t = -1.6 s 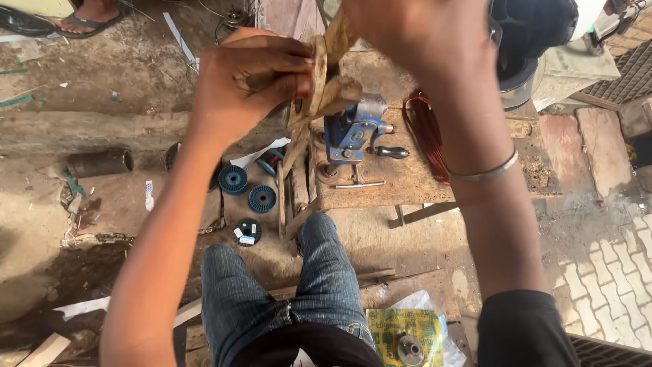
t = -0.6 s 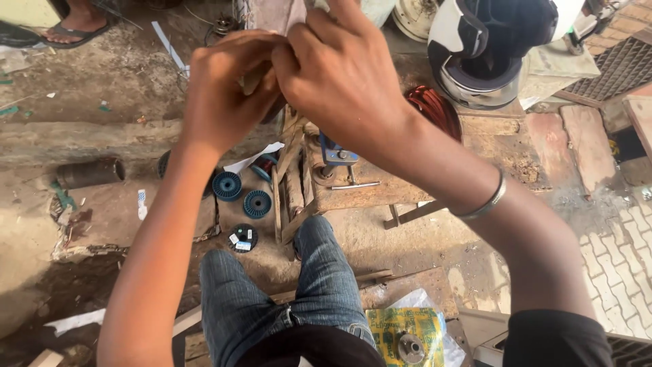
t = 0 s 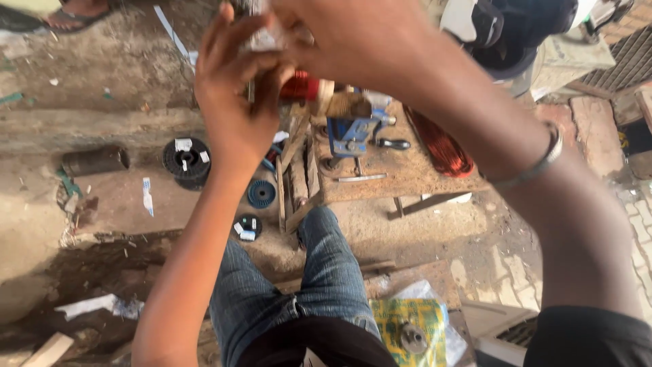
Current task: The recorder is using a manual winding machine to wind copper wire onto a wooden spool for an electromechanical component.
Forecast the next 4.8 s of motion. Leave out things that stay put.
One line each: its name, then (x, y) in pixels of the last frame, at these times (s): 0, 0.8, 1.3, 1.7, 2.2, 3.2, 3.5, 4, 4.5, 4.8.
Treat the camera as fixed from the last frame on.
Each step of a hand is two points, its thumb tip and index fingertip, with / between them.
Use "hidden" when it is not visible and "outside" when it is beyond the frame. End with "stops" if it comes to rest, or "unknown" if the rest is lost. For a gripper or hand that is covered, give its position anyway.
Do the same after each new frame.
copper wire coil: (292, 87) (288, 96) (298, 83) (298, 83) (298, 83) (294, 72) (267, 81) (220, 111) (298, 223) (302, 221)
left hand: (273, 66)/(286, 65) (289, 66)/(286, 69) (426, 196)/(408, 180) (398, 96)/(371, 151) (384, 202)/(340, 166) (293, 28)/(287, 39) outside/(287, 22) (178, 17)/(196, 70) (299, 184)/(294, 190) (301, 209)/(301, 204)
right hand: (296, 60)/(297, 53) (324, 67)/(335, 72) (547, 279)/(518, 270) (474, 366)/(442, 330) (445, 209)/(445, 208) (290, 163)/(287, 169) (274, 129)/(258, 127) (257, 140)/(250, 137) (319, 181)/(314, 183) (309, 205)/(309, 195)

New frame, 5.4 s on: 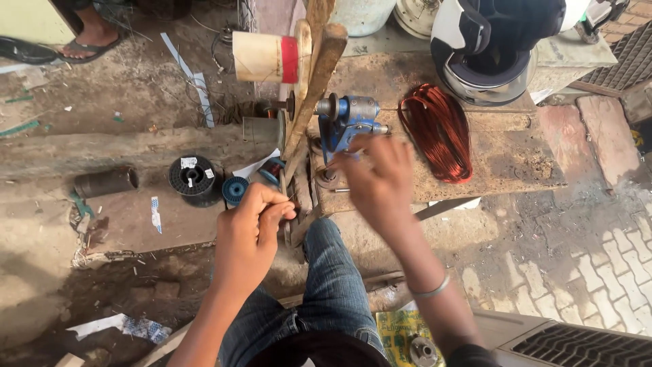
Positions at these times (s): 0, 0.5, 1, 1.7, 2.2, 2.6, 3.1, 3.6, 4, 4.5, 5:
wooden winding frame with cream spools: (308, 87) (308, 87) (308, 87) (308, 87) (308, 87) (308, 87) (308, 87) (295, 119) (288, 106) (291, 102) (293, 108)
blue winder crank with black handle: (386, 151) (386, 151) (386, 151) (386, 151) (386, 151) (386, 151) (386, 151) (369, 160) (389, 177) (412, 127) (384, 90)
copper wire coil: (285, 216) (293, 211) (291, 235) (261, 234) (287, 225) (307, 186) (442, 126) (429, 118) stops
left hand: (285, 200)/(282, 203) (300, 194)/(298, 192) (284, 201)/(298, 189) (293, 207)/(293, 206) (290, 206)/(289, 218) (175, 169)/(200, 158) (254, 83)/(217, 53) (274, 236)/(287, 255) (276, 249)/(286, 266) (277, 250)/(286, 269) (277, 253)/(286, 272)
right hand: (326, 173)/(331, 167) (308, 189)/(313, 192) (315, 187)/(310, 187) (302, 204)/(312, 197) (318, 203)/(319, 228) (388, 240)/(391, 243) (450, 180)/(458, 176) (362, 166)/(373, 165) (374, 180)/(390, 184) (411, 108)/(418, 106) (378, 94)/(381, 64)

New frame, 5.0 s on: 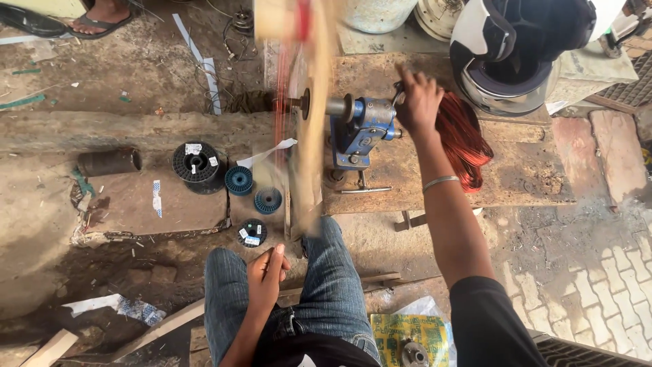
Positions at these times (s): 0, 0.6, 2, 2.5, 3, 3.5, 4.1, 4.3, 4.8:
wooden winding frame with cream spools: (308, 104) (310, 101) (318, 123) (315, 104) (310, 113) (305, 92) (302, 104) (311, 117) (318, 100)
blue winder crank with black handle: (401, 92) (399, 182) (423, 176) (409, 80) (392, 179) (431, 99) (382, 149) (399, 186) (429, 79)
copper wire coil: (282, 92) (284, 97) (286, 94) (284, 85) (290, 95) (295, 77) (292, 93) (283, 96) (287, 85)
right hand: (394, 94)/(399, 64) (390, 175)/(397, 178) (410, 160)/(419, 163) (405, 85)/(407, 59) (378, 172)/(391, 172) (418, 87)/(419, 84) (373, 162)/(381, 152) (392, 177)/(397, 177) (424, 77)/(430, 57)

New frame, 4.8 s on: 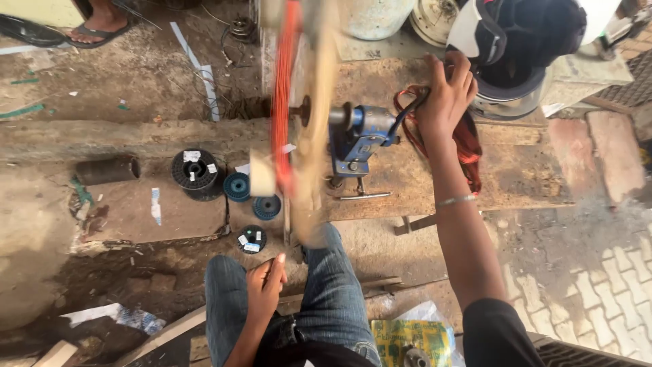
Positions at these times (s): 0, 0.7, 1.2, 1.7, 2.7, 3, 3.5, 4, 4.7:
wooden winding frame with cream spools: (314, 114) (304, 112) (313, 112) (309, 119) (303, 103) (305, 113) (313, 117) (307, 121) (315, 120)
blue winder crank with black handle: (424, 92) (394, 193) (423, 96) (380, 158) (393, 115) (384, 178) (431, 119) (390, 139) (432, 117)
right hand: (420, 86)/(425, 67) (384, 191)/(391, 184) (428, 93)/(420, 73) (374, 170)/(380, 156) (386, 128)/(384, 101) (362, 187)/(380, 176) (417, 102)/(428, 102) (367, 152)/(377, 128) (425, 101)/(429, 104)

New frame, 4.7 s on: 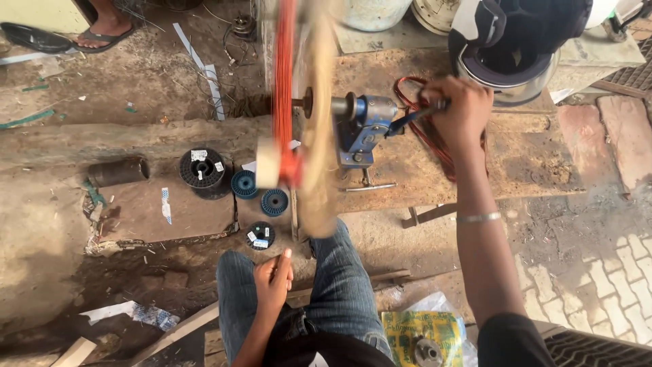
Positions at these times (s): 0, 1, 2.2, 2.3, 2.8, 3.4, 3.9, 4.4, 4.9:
wooden winding frame with cream spools: (318, 112) (298, 94) (299, 100) (319, 112) (312, 112) (315, 108) (327, 82) (330, 99) (300, 138)
blue winder crank with black handle: (436, 105) (427, 162) (430, 161) (439, 137) (395, 105) (381, 160) (404, 159) stops
copper wire coil: (283, 92) (284, 84) (290, 91) (284, 97) (280, 97) (279, 101) (283, 77) (290, 102) hidden
left hand: (287, 253)/(289, 277) (286, 251)/(288, 275) (289, 255)/(290, 280) (289, 257)/(290, 283) (280, 233)/(283, 261) (288, 198)/(286, 225) (309, 234)/(303, 253) (301, 118)/(311, 81) (278, 84)/(280, 71)
right hand: (428, 89)/(432, 91) (422, 148)/(425, 150) (421, 154)/(423, 153) (437, 120)/(430, 120) (405, 101)/(395, 70) (371, 167)/(389, 143) (341, 87)/(357, 46) (383, 62)/(374, 60) (307, 81)/(288, 49)

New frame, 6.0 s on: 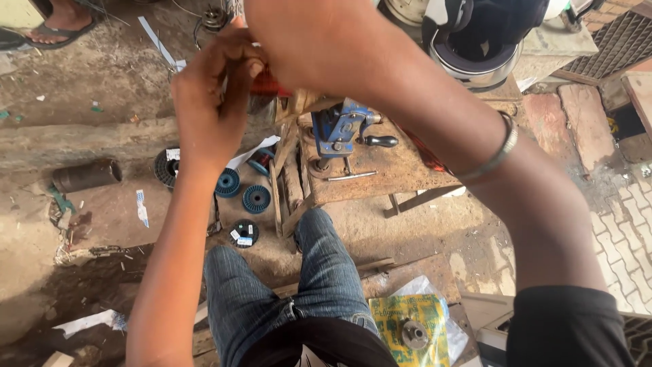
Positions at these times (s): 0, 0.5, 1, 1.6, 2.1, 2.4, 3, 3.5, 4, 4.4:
copper wire coil: (265, 84) (264, 72) (264, 59) (264, 59) (264, 59) (264, 59) (262, 65) (230, 92) (277, 216) (308, 226)
left hand: (240, 60)/(258, 54) (246, 65)/(252, 76) (380, 182)/(364, 178) (289, 90)/(293, 88) (247, 46)/(255, 55) (253, 56)/(259, 64) outside/(282, 16) outside/(221, 16) (279, 157)/(277, 180) (292, 201)/(295, 198)
right hand: (273, 46)/(282, 39) (281, 71)/(282, 57) (525, 241)/(500, 243) (414, 217)/(399, 221) (340, 1)/(341, 10) (338, 57)/(333, 67) (266, 143)/(256, 151) (239, 145)/(231, 140) (290, 176)/(286, 187) (300, 199)/(308, 194)

